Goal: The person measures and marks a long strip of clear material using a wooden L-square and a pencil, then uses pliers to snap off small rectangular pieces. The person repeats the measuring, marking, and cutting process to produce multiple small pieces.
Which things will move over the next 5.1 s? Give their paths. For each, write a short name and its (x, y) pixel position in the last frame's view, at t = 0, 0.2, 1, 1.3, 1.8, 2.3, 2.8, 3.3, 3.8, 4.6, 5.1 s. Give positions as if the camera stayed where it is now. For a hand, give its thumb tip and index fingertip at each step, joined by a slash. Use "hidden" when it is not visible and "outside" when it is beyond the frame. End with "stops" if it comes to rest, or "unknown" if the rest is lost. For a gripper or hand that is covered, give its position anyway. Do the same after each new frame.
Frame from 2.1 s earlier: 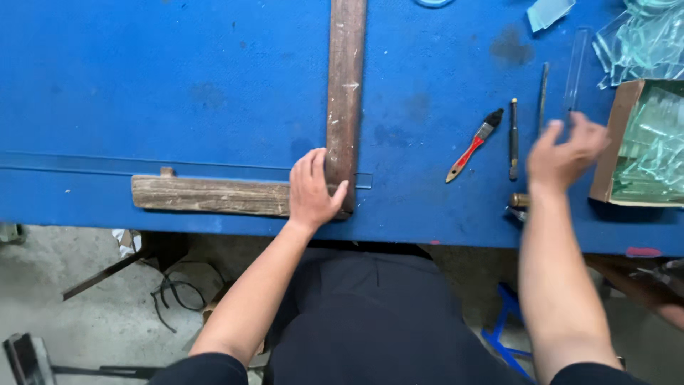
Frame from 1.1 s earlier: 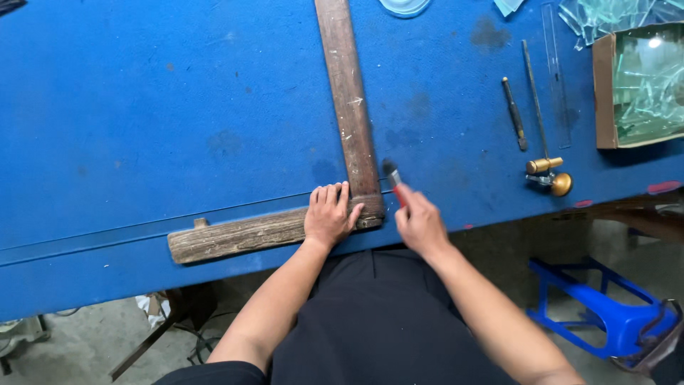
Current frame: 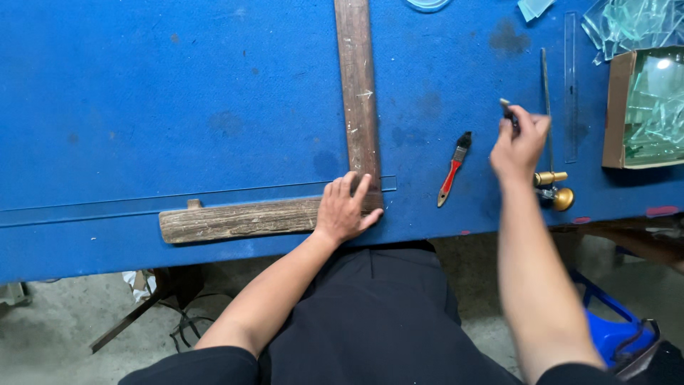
pen-shaped glass cutter: (512, 118) (464, 163) (418, 200) (412, 205) (403, 209) (396, 210) stops
left hand: (378, 209)/(367, 175) (385, 217)/(376, 179) (384, 215)/(376, 179) (384, 214)/(376, 179) (384, 214)/(376, 179) (383, 214)/(376, 180) (347, 212)/(326, 176) (373, 215)/(369, 178) (378, 211)/(375, 181) stops
right hand: (508, 121)/(507, 111) (470, 164)/(463, 159) (406, 190)/(404, 183) (396, 194)/(398, 184) (391, 197)/(401, 183) (384, 197)/(388, 187) (386, 200)/(391, 189) (382, 197)/(388, 186) stops

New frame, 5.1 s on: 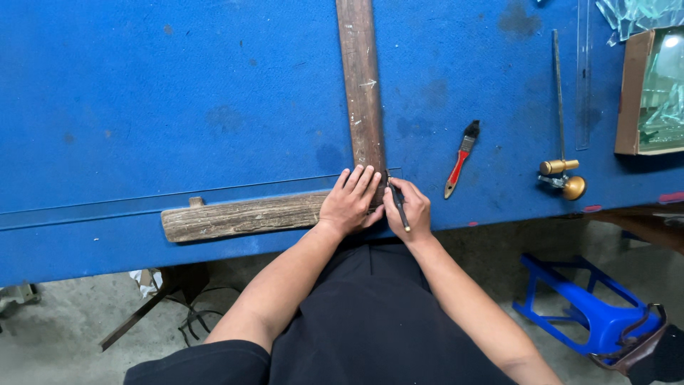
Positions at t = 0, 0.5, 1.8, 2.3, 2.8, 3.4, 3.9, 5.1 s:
wooden L-square: (362, 84) (362, 84) (363, 86) (323, 95) (312, 89) stops
pen-shaped glass cutter: (399, 204) (400, 204) (498, 142) (496, 131) stops
left hand: (384, 206)/(379, 176) (383, 205)/(379, 175) (375, 221)/(373, 187) (332, 232)/(331, 201) (365, 200)/(364, 175) (371, 188)/(373, 165) (417, 168)/(417, 136) (477, 80)/(466, 48)
right hand: (388, 188)/(389, 182) (388, 187)/(389, 182) (501, 158)/(513, 134) (474, 176)/(476, 163) (505, 178)/(510, 168) (453, 171)/(451, 162) (424, 161)/(421, 146) outside

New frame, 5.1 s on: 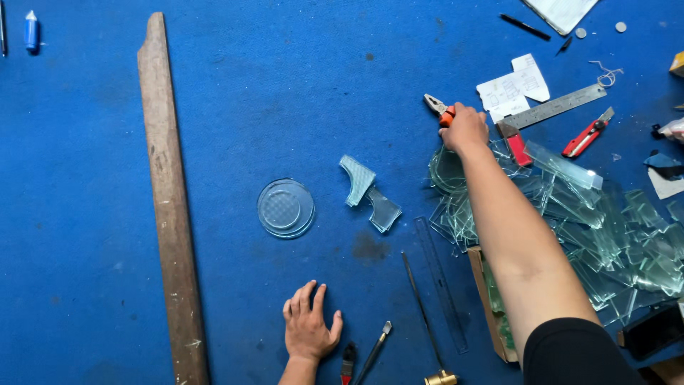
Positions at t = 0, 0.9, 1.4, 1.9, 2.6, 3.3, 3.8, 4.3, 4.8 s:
orange-handled pliers: (447, 114) (313, 338) outside stops
torn white paper sheet with writing: (513, 89) (513, 89) (513, 89) (513, 89) (513, 89) (525, 87) (464, 104) outside outside
left hand: (339, 313)/(323, 286) (291, 317)/(297, 306) outside outside/(275, 377) (290, 310)/(281, 293) (293, 313)/(282, 298) (281, 348)/(269, 331) (240, 343)/(236, 333) outside
right hand: (438, 130)/(453, 113) (308, 344)/(325, 309) outside outside (482, 177)/(498, 166) (510, 107)/(572, 82) (508, 100)/(516, 91) (293, 349)/(295, 335) outside

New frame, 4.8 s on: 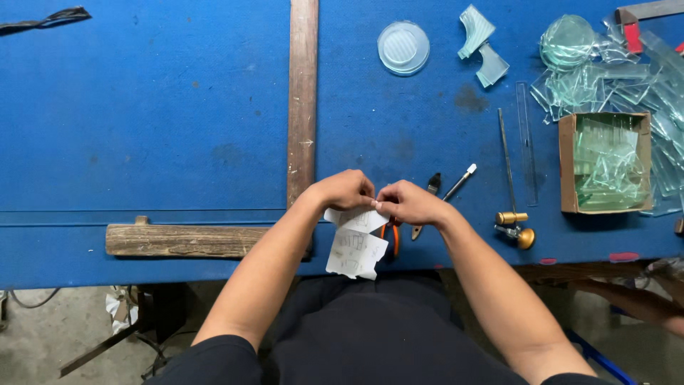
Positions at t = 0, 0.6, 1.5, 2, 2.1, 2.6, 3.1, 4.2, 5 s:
torn white paper sheet with writing: (357, 237) (367, 222) (363, 201) (363, 193) (360, 183) (366, 172) (494, 1) hidden hidden
small white paper scrap: hidden hidden hidden (385, 190) (387, 185) (400, 185) (539, 51) (370, 219) (365, 225)
left hand: (374, 203)/(373, 206) (376, 195)/(375, 195) (372, 205)/(377, 200) (366, 212)/(367, 205) (366, 208)/(367, 200) (362, 190)/(361, 186) (352, 143)/(348, 133) (365, 218)/(369, 219) (364, 230)/(363, 216)
right hand: (379, 208)/(378, 212) (378, 188)/(376, 193) (373, 209)/(379, 206) (372, 200)/(379, 204) (371, 194)/(380, 200) (388, 199)/(391, 203) (521, 48)/(528, 48) (374, 225)/(375, 220) (363, 235)/(369, 211)

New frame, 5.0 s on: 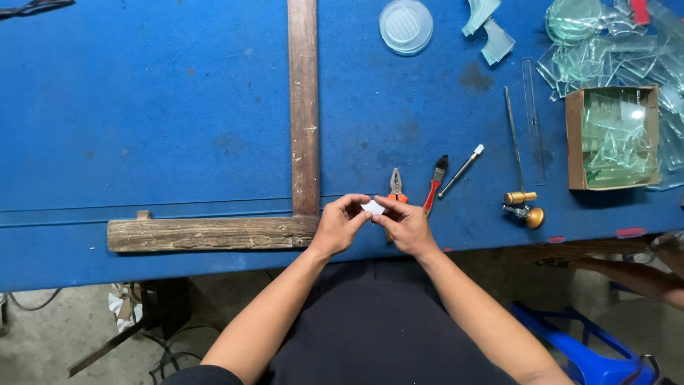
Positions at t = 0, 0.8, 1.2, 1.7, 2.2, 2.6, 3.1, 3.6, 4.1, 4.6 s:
small white paper scrap: (373, 207) (373, 205) (371, 208) (374, 220) (373, 215) (370, 226) (375, 226) (410, 194) (383, 217) (386, 210)
left hand: (372, 213)/(370, 199) (370, 205)/(374, 199) (367, 206)/(369, 209) (372, 216)/(372, 222) (369, 212)/(370, 216) (369, 219)/(368, 224) (373, 218)/(372, 225) (361, 211)/(363, 190) (328, 235)/(308, 196) (290, 252)/(288, 217)
right hand: (372, 218)/(376, 194) (372, 207)/(369, 202) (373, 208)/(371, 210) (375, 218)/(380, 225) (374, 217)/(374, 221) (369, 223)/(372, 227) (376, 226)/(376, 228) (414, 199)/(415, 194) (389, 220)/(387, 217) (392, 215)/(390, 211)

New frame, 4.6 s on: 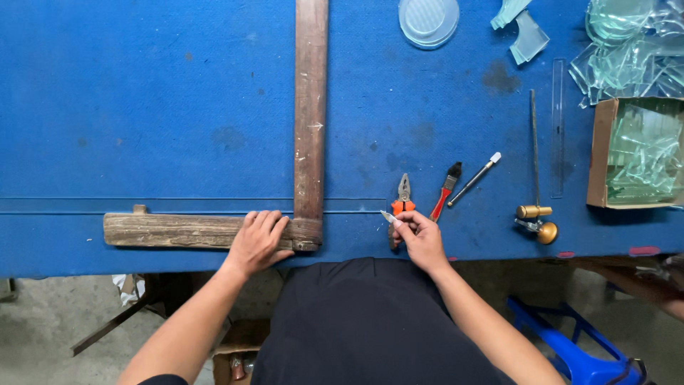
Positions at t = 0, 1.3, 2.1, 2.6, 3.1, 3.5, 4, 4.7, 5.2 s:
wooden L-square: (310, 125) (269, 95) (269, 95) (273, 87) (276, 46) stops
long clear glass strip: (190, 205) (190, 205) (190, 205) (190, 205) (190, 205) (190, 205) (184, 187) (167, 202) (167, 210)
small white paper scrap: (389, 217) (369, 233) (404, 221) (403, 212) (402, 213) (376, 218) (382, 227) (382, 222) (379, 222)
left hand: (288, 254)/(286, 219) (351, 222)/(355, 193) (245, 229)/(236, 181) (212, 226)/(214, 186) (220, 178)/(222, 140) (337, 222)/(341, 194) (358, 222)/(355, 203) (359, 228)/(359, 209) (358, 229)/(360, 212)
right hand: (395, 223)/(393, 219) (366, 247)/(371, 225) (409, 227)/(411, 216) (409, 216)/(411, 205) (407, 219)/(410, 209) (378, 225)/(383, 212) (385, 232)/(384, 223) (383, 223)/(385, 209) (381, 225)/(384, 216)

